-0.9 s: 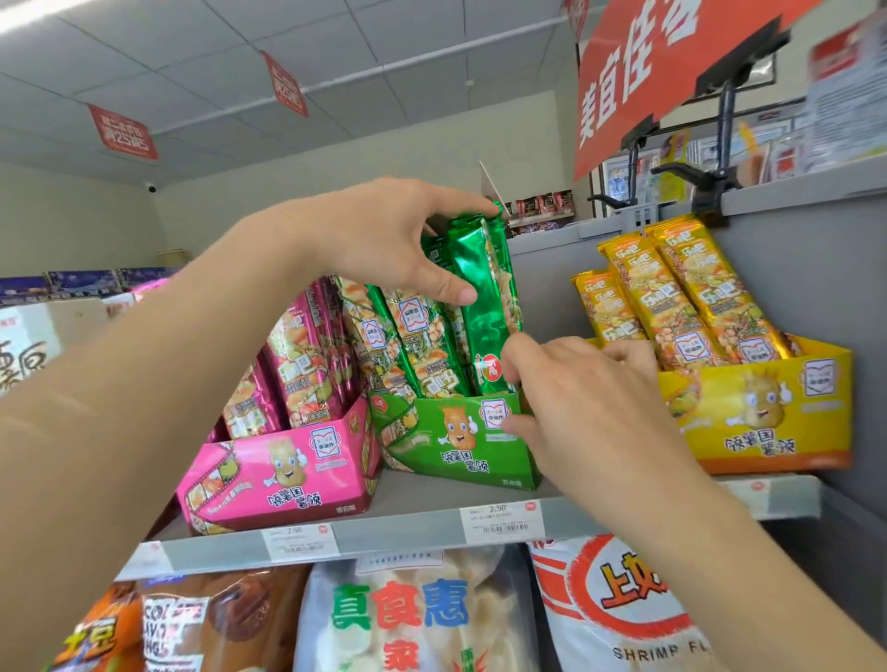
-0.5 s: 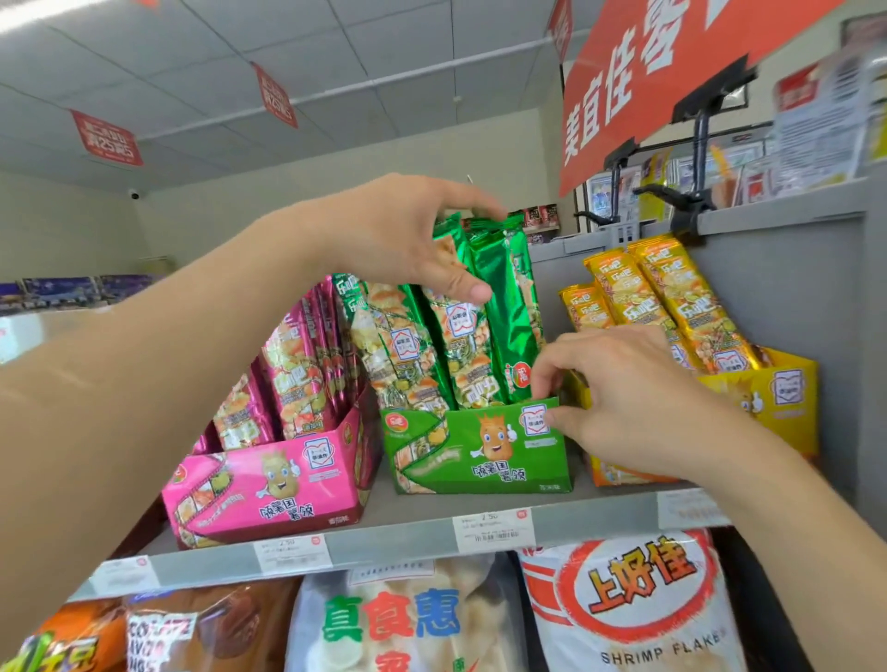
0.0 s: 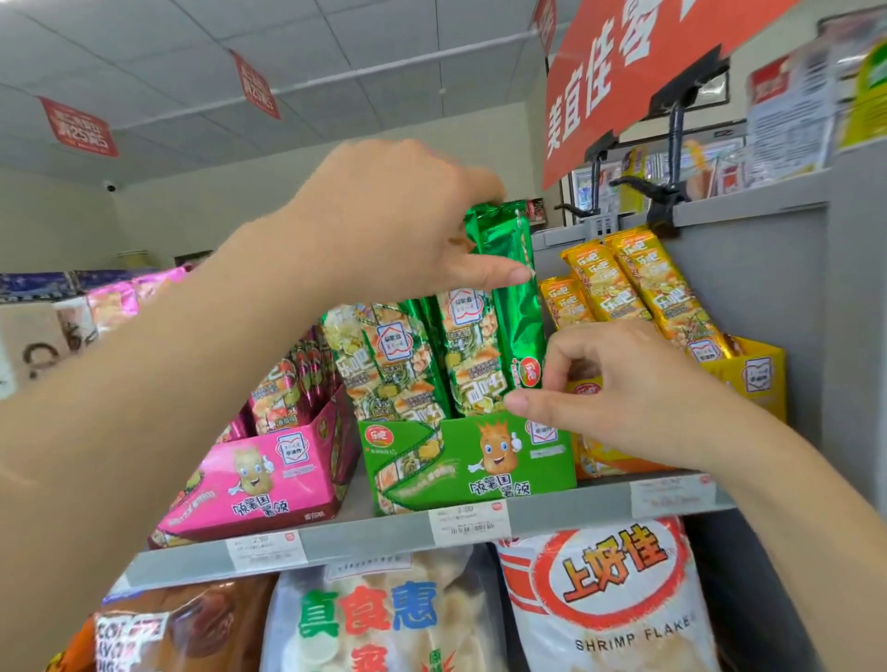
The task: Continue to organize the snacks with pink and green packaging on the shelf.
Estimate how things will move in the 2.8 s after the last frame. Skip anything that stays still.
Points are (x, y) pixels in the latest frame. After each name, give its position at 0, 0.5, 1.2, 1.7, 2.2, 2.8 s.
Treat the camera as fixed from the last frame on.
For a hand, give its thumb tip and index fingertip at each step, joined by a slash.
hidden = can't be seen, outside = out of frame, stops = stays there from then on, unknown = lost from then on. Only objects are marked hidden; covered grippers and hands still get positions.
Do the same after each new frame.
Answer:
green display box of snack packets: (464, 430) (461, 433) (464, 431) (470, 435) (456, 411) (439, 430)
left hand: (531, 266)/(497, 185) (498, 273)/(451, 203) (574, 271)/(552, 196) (554, 311)/(538, 246) (544, 431)/(505, 393) (267, 448)/(264, 416)
right hand: (507, 397)/(553, 404) (520, 433)/(536, 404) (537, 479)/(536, 413) (611, 430)/(611, 375) (628, 443)/(629, 389) (520, 467)/(492, 401)

